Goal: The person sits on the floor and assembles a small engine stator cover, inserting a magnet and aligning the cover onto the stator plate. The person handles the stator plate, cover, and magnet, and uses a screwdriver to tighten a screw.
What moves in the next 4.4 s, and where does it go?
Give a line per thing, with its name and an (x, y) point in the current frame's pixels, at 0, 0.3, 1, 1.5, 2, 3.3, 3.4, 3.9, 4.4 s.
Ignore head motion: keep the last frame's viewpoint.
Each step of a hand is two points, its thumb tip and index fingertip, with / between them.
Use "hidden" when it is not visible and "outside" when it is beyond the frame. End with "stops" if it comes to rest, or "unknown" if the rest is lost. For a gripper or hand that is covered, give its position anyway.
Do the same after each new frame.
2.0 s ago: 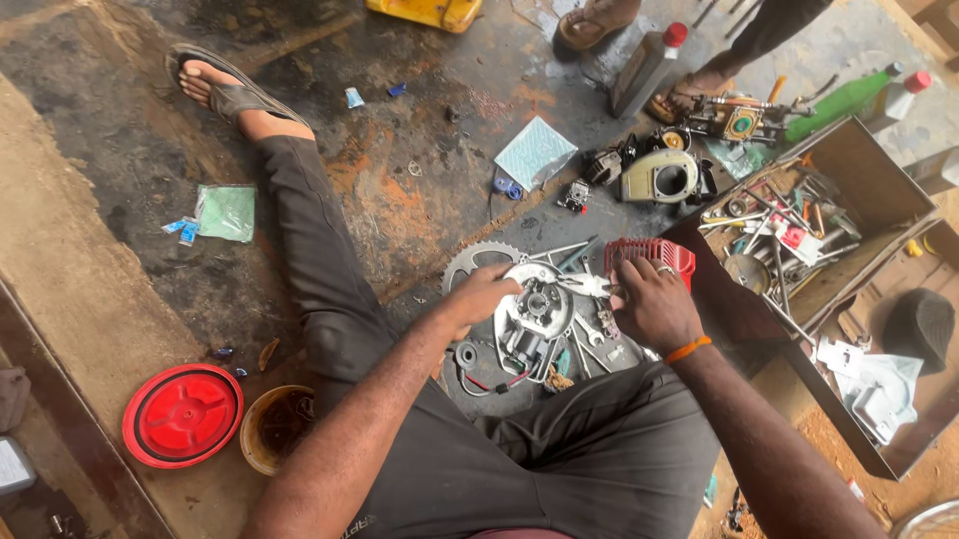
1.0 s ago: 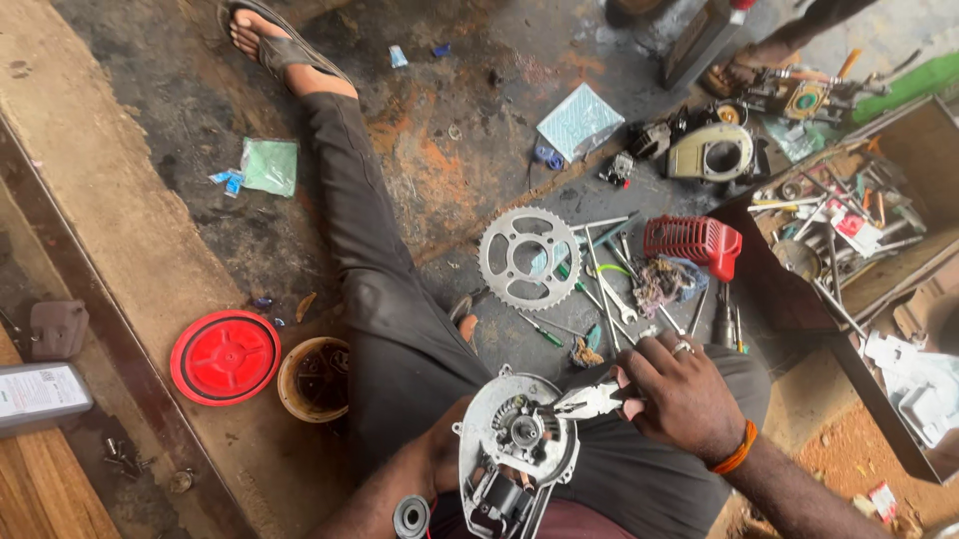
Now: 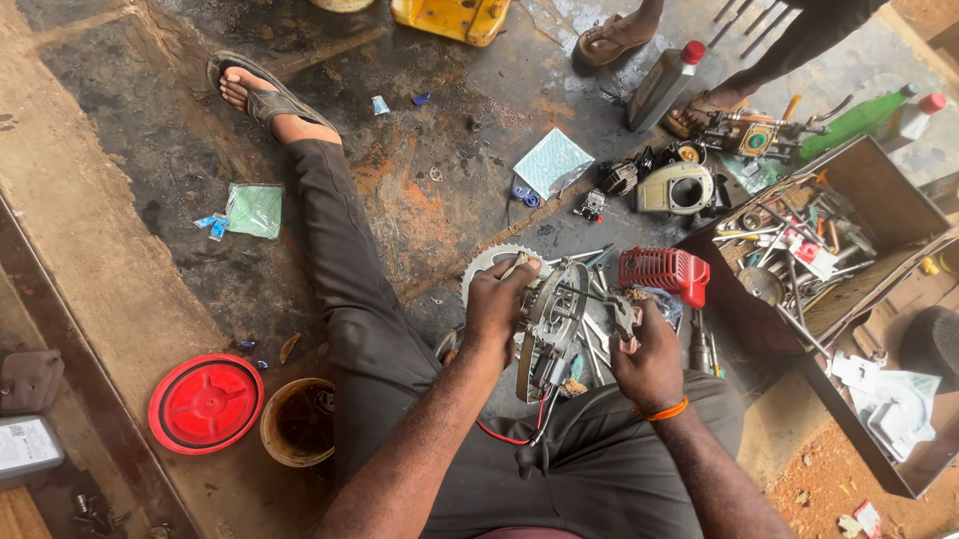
silver engine stator housing with coil and wires: (551, 325) (544, 327) (512, 367) (503, 366) (508, 371) (506, 364) (506, 361) (506, 337) (500, 398)
metal pliers with red handles: (625, 319) (607, 330) (617, 347) (606, 384) (596, 379) (585, 372) (585, 371) (565, 368) (567, 403)
left hand: (533, 265)/(542, 261) (526, 268)/(523, 260) (494, 298)/(518, 311) (492, 321)/(510, 332) (494, 322)/(514, 337) (488, 302)/(513, 315) (485, 300)/(499, 311) (482, 285)/(486, 278) (470, 341)/(485, 354)
right hand: (619, 336)/(631, 314) (599, 353)/(611, 334) (620, 369)/(638, 349) (614, 404)/(625, 374) (608, 398)/(619, 371) (611, 374)/(617, 346) (609, 377)/(613, 352) (542, 393)/(549, 378) (564, 421)/(576, 409)

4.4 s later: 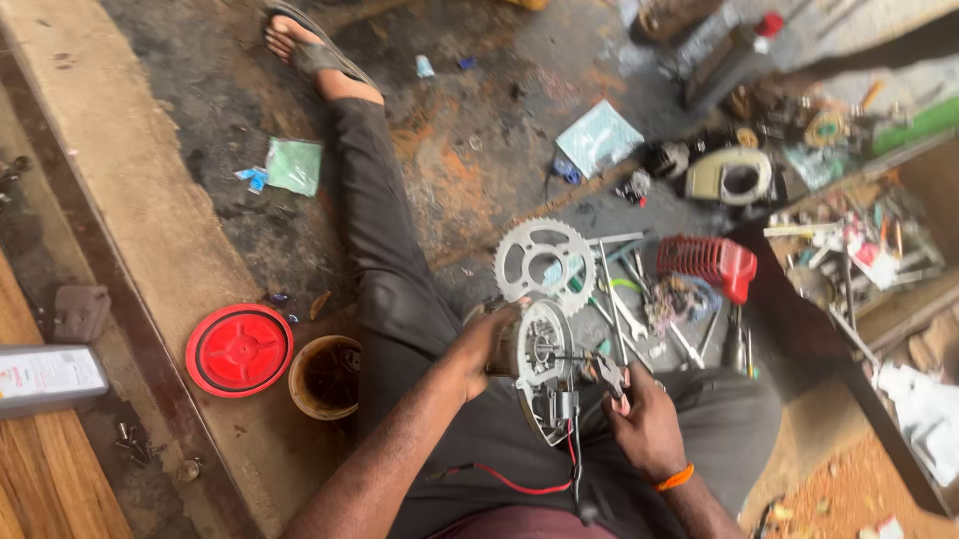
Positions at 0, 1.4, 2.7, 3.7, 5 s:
silver engine stator housing with coil and wires: (544, 367) (571, 389) (564, 260) stops
metal pliers with red handles: (613, 379) (625, 427) (649, 258) (589, 246) (598, 255)
left hand: (518, 306)/(531, 321) (551, 331)/(546, 345) (524, 204)/(544, 213) (535, 241)/(524, 228) (546, 232)/(541, 210)
right hand: (608, 397)/(621, 385) (597, 455)/(601, 447) (610, 282)/(601, 276) (599, 261)/(609, 248) (623, 260)/(618, 238)

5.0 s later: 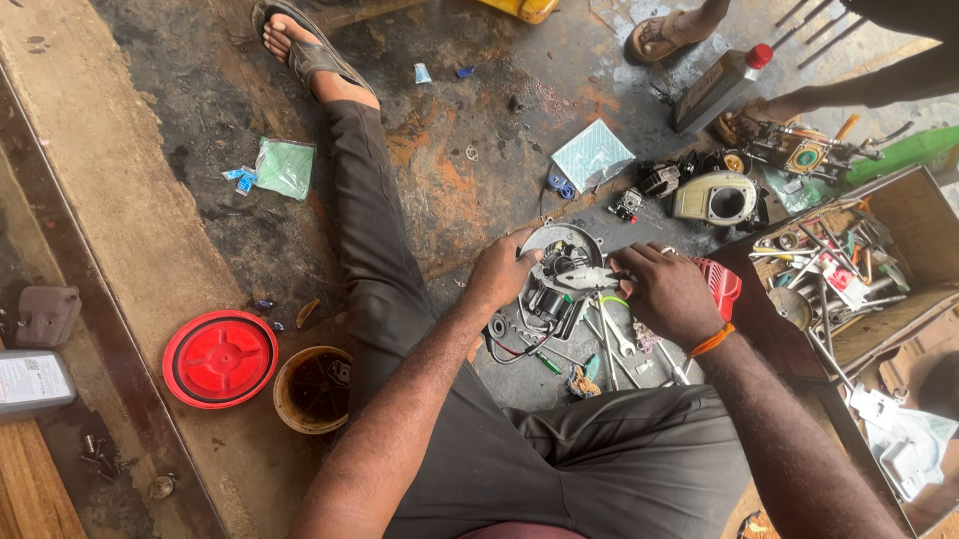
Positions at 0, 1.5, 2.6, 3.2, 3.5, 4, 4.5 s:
metal pliers with red handles: (595, 279) (684, 256) (635, 290) (629, 290) (631, 290) (634, 275) (637, 276)
left hand: (543, 253)/(538, 230) (545, 266)/(502, 215) (591, 235)/(569, 229) (578, 233)/(565, 241) (566, 234)/(562, 234) (554, 234)/(551, 237) (554, 227)/(550, 230)
right hand: (619, 284)/(615, 263) (670, 282)/(685, 264) (658, 320)/(657, 289) (652, 317)/(673, 282) (648, 310)/(678, 285) (656, 292)/(678, 258) (665, 299)/(676, 252)

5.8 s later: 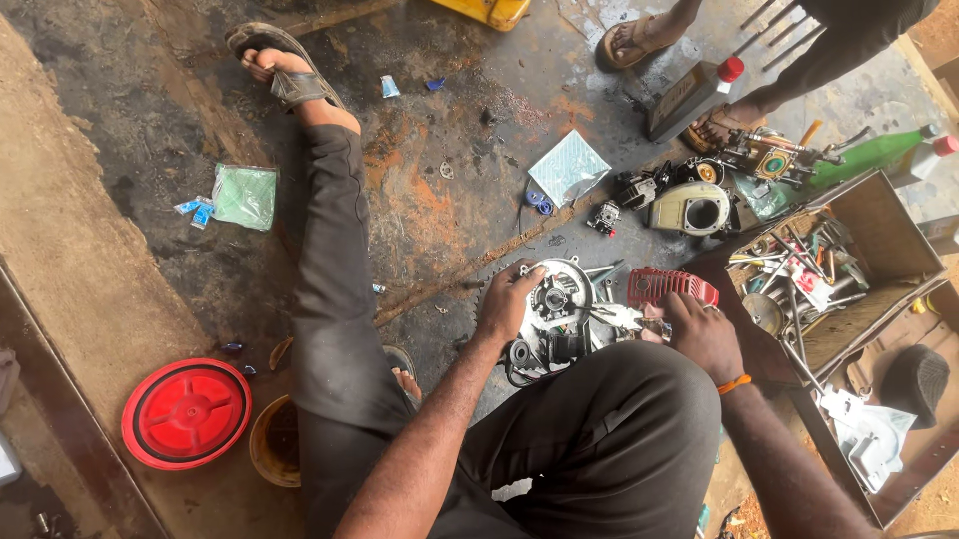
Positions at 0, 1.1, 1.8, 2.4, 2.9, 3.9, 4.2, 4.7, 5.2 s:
metal pliers with red handles: (625, 317) (633, 318) (616, 275) (614, 273) (613, 269) (607, 285) (606, 286) (597, 270) (597, 264)
left hand: (542, 267)/(552, 269) (558, 276)/(550, 265) (556, 268)/(551, 261) (553, 265)/(550, 265) (553, 264)/(549, 265) (545, 266)/(540, 260) (543, 264)/(539, 262) (534, 271)/(535, 277) (550, 265)/(550, 248)
right hand: (639, 336)/(669, 311) (654, 329)/(680, 299) (640, 287)/(655, 250) (640, 281)/(656, 244) (635, 278)/(654, 239) (627, 301)/(648, 277) (625, 308)/(646, 283) (624, 278)/(636, 249) (616, 270)/(638, 241)

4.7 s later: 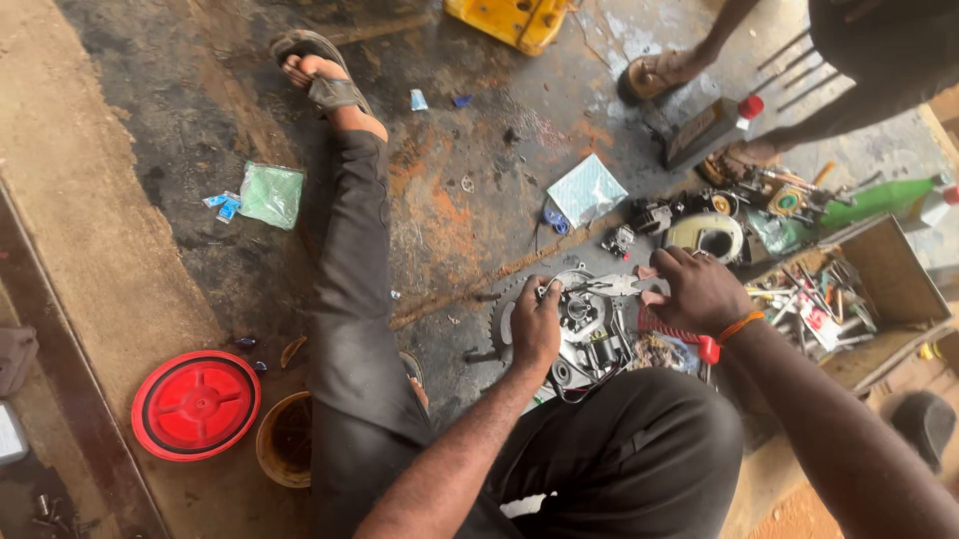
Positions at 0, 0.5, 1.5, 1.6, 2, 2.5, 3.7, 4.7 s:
silver engine stator housing with coil and wires: (581, 323) (580, 314) (583, 313) (580, 319) (596, 338) (601, 332) (582, 328) (571, 326)
metal pliers with red handles: (619, 284) (618, 279) (620, 295) (615, 293) (636, 299) (669, 299) (655, 342) (638, 335)
left hand: (558, 281)/(557, 288) (575, 275)/(573, 260) (556, 281)/(563, 281) (556, 285)/(558, 286) (572, 306)/(570, 288) (566, 323)/(555, 301) (546, 305)/(542, 287) (538, 306)/(538, 282)
right hand: (646, 295)/(659, 266) (638, 286)/(661, 259) (638, 321)/(659, 295) (636, 317)/(660, 289) (663, 312)/(677, 262) (701, 327)/(720, 279) (678, 365)/(704, 343) (662, 354)/(696, 316)

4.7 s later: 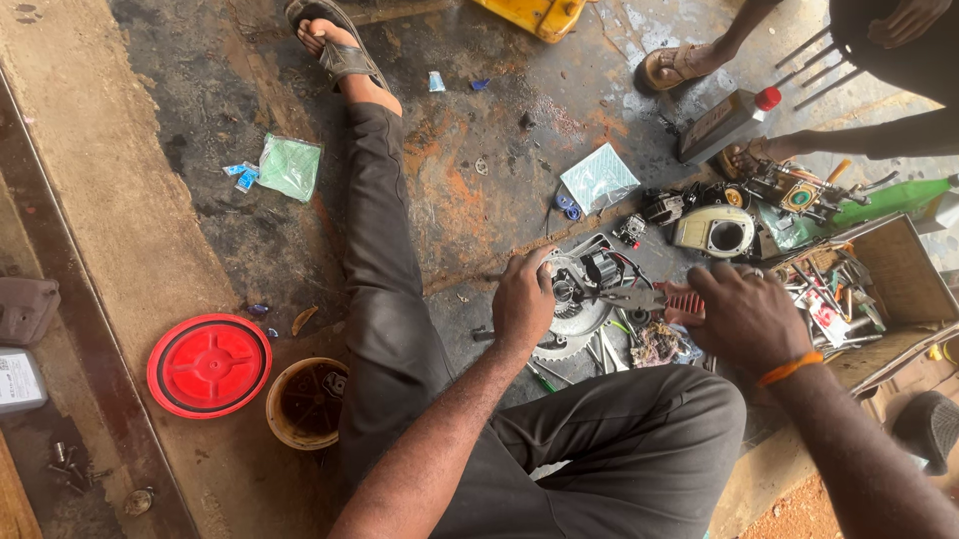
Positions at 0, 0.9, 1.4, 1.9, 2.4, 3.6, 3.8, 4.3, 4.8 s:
silver engine stator housing with coil and wires: (577, 290) (579, 291) (593, 303) (591, 298) (590, 292) (601, 300) (603, 303) (602, 303) (608, 317)
metal pliers with red handles: (641, 299) (635, 301) (647, 300) (647, 303) (638, 314) (647, 322) (646, 325) (646, 329) (664, 336)
left hand: (545, 270)/(546, 248) (626, 254)/(599, 237) (596, 245)/(582, 263) (585, 246)/(574, 262) (574, 248)/(569, 267) (582, 258)/(574, 274) (578, 259)/(574, 274) (576, 260)/(574, 274) (590, 272)/(583, 281)
right hand: (664, 317)/(698, 283) (656, 318)/(684, 293) (669, 315)/(693, 280) (668, 328)/(685, 281) (664, 347)/(686, 321) (679, 350)/(698, 333) (673, 353)/(696, 347) (663, 365)/(676, 355) (678, 365)/(699, 358)

